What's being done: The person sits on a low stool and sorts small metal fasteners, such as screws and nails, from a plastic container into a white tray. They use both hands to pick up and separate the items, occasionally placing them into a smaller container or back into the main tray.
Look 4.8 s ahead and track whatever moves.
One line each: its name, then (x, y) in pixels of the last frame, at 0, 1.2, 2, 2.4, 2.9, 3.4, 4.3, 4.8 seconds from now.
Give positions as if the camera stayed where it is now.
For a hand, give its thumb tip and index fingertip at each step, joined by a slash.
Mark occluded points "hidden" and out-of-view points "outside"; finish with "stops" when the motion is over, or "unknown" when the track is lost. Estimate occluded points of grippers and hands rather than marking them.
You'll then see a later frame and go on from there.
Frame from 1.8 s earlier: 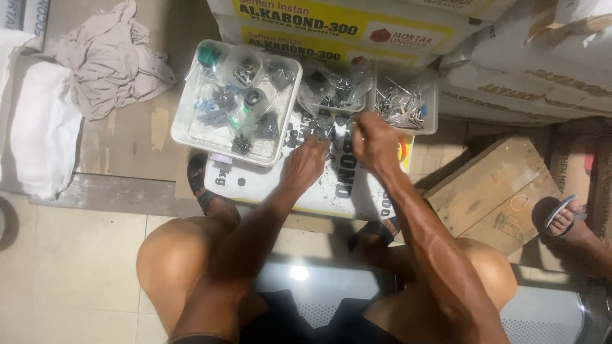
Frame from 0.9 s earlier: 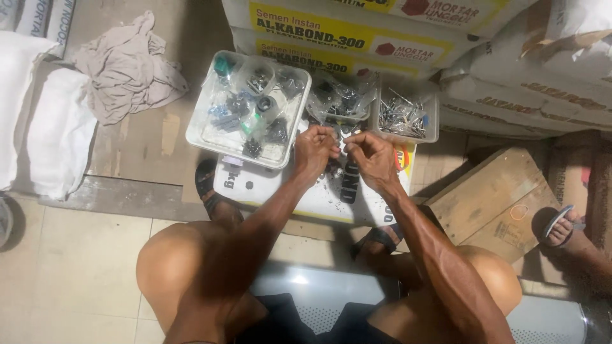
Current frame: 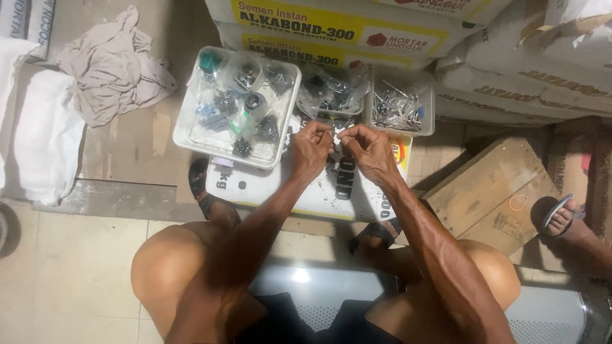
silver roofing nail: hidden hidden hidden hidden (336, 145) (339, 150) (389, 111) hidden
left hand: (329, 134)/(331, 130) (323, 156)/(326, 160) (320, 155)/(321, 152) (325, 152)/(327, 145) (327, 142)/(329, 139) (330, 153)/(338, 153) (320, 160)/(322, 155) (334, 149)/(337, 146)
right hand: (345, 141)/(339, 137) (346, 145)/(345, 141) (341, 145)/(340, 145) (343, 142)/(342, 140) (341, 155)/(339, 156) (341, 157)/(338, 157) (387, 115)/(397, 112) (358, 150)/(357, 152)

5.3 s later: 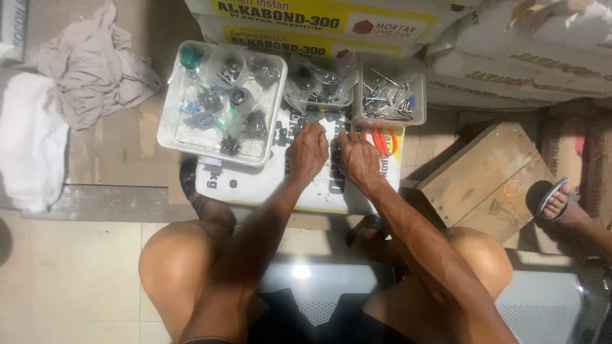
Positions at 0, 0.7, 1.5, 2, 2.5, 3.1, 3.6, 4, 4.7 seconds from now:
silver roofing nail: hidden (326, 129) (340, 114) (345, 112) (365, 100) hidden hidden hidden hidden
left hand: (322, 137)/(323, 138) (318, 127)/(316, 120) (334, 116)/(339, 112) (339, 112)/(342, 109) (341, 120)/(350, 109) (314, 155)/(312, 158) (317, 145)/(317, 144) (321, 129)/(321, 124) (326, 134)/(333, 131)
right hand: (346, 150)/(344, 148) (335, 135)/(331, 139) (341, 124)/(344, 110) (346, 122)/(347, 108) (365, 107)/(367, 100) (350, 151)/(351, 153) (345, 158)/(346, 149) (337, 141)/(338, 144) (336, 141)/(335, 137)

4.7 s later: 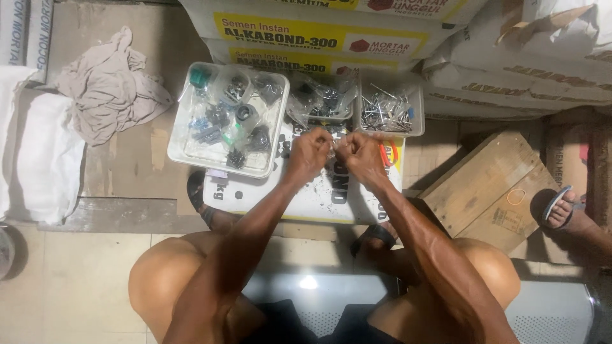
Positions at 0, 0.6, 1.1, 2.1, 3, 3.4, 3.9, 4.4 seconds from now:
silver roofing nail: (334, 144) (378, 110) hidden hidden hidden hidden hidden hidden
silver roofing nail: hidden hidden hidden (327, 155) (333, 145) (384, 111) hidden hidden
left hand: (329, 144)/(336, 142) (317, 148)/(321, 145) (304, 162)/(306, 164) (314, 150)/(318, 147) (328, 147)/(332, 144) (306, 154)/(309, 154) stops
right hand: (339, 151)/(338, 148) (372, 111)/(380, 113) (350, 157)/(352, 150) (334, 160)/(333, 160) (335, 150)/(334, 142) (383, 114)/(384, 110) (354, 158)/(352, 155) (339, 164)/(342, 161)

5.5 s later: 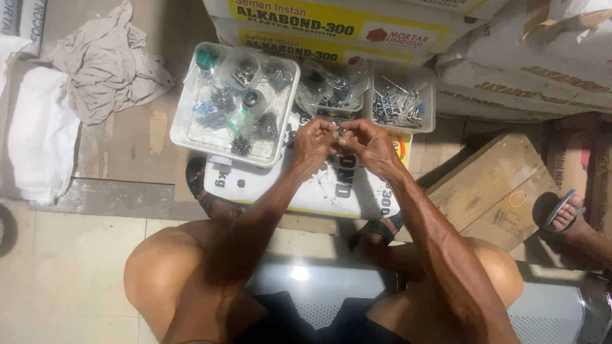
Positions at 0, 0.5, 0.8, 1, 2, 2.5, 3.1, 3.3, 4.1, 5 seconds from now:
silver roofing nail: (339, 132) (395, 104) hidden hidden hidden hidden hidden hidden hidden hidden
silver roofing nail: hidden hidden hidden hidden (334, 148) (337, 134) (396, 107) hidden hidden hidden
left hand: (336, 134)/(336, 130) (315, 141)/(320, 140) (315, 151)/(314, 144) (314, 151)/(317, 148) (326, 146)/(329, 144) (330, 138)/(334, 134) (310, 149)/(314, 144) (318, 149)/(318, 144) (319, 146)/(323, 144) (332, 152)/(336, 152)
right hand: (340, 143)/(342, 124) (393, 105)/(398, 103) (372, 117)/(369, 113) (358, 146)/(357, 145) (341, 157)/(338, 156) (336, 146)/(336, 128) (390, 107)/(395, 107) (379, 110)/(375, 113) (349, 163)/(349, 149) (341, 154)/(339, 152)

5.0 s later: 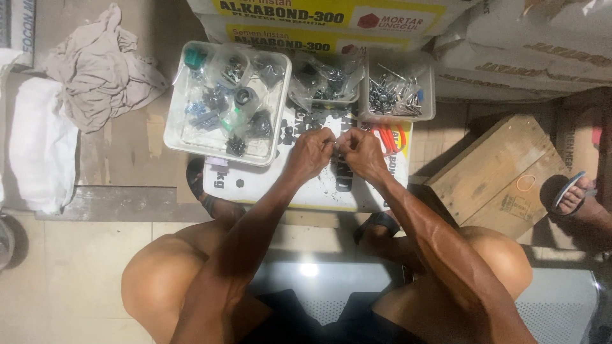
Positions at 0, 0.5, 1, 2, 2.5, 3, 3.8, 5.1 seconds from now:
silver roofing nail: (337, 141) (330, 129) (343, 130) hidden hidden hidden hidden hidden
left hand: (329, 148)/(333, 147) (328, 131)/(330, 128) (336, 133)/(344, 129) (312, 137)/(315, 141) (321, 141)/(325, 136) (327, 141)/(329, 136) (324, 129)/(329, 127) (314, 136)/(313, 136)
right hand: (339, 149)/(337, 147) (334, 139)/(334, 122) (341, 137)/(347, 127) (362, 147)/(360, 146) (349, 149)/(348, 143) (339, 143)/(340, 142) (335, 146)/(336, 120) (364, 148)/(359, 143)

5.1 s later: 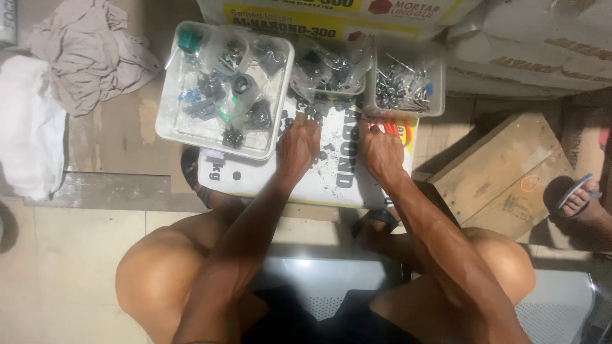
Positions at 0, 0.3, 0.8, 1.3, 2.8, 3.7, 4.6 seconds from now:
pile of black rubber washers: (307, 111) (307, 111) (307, 111) (307, 111) (318, 109) (323, 115) (316, 127)
left hand: (316, 129)/(315, 130) (316, 129)/(318, 131) (320, 133)/(323, 129) (332, 135)/(335, 133) (332, 139)/(321, 111) (320, 132)/(318, 110) (321, 156)/(313, 126)
right hand: (368, 143)/(363, 137) (361, 135)/(356, 133) (339, 134)/(341, 135) (341, 136)/(340, 136) (348, 115)/(346, 108) (342, 136)/(341, 117) (326, 160)/(320, 124)

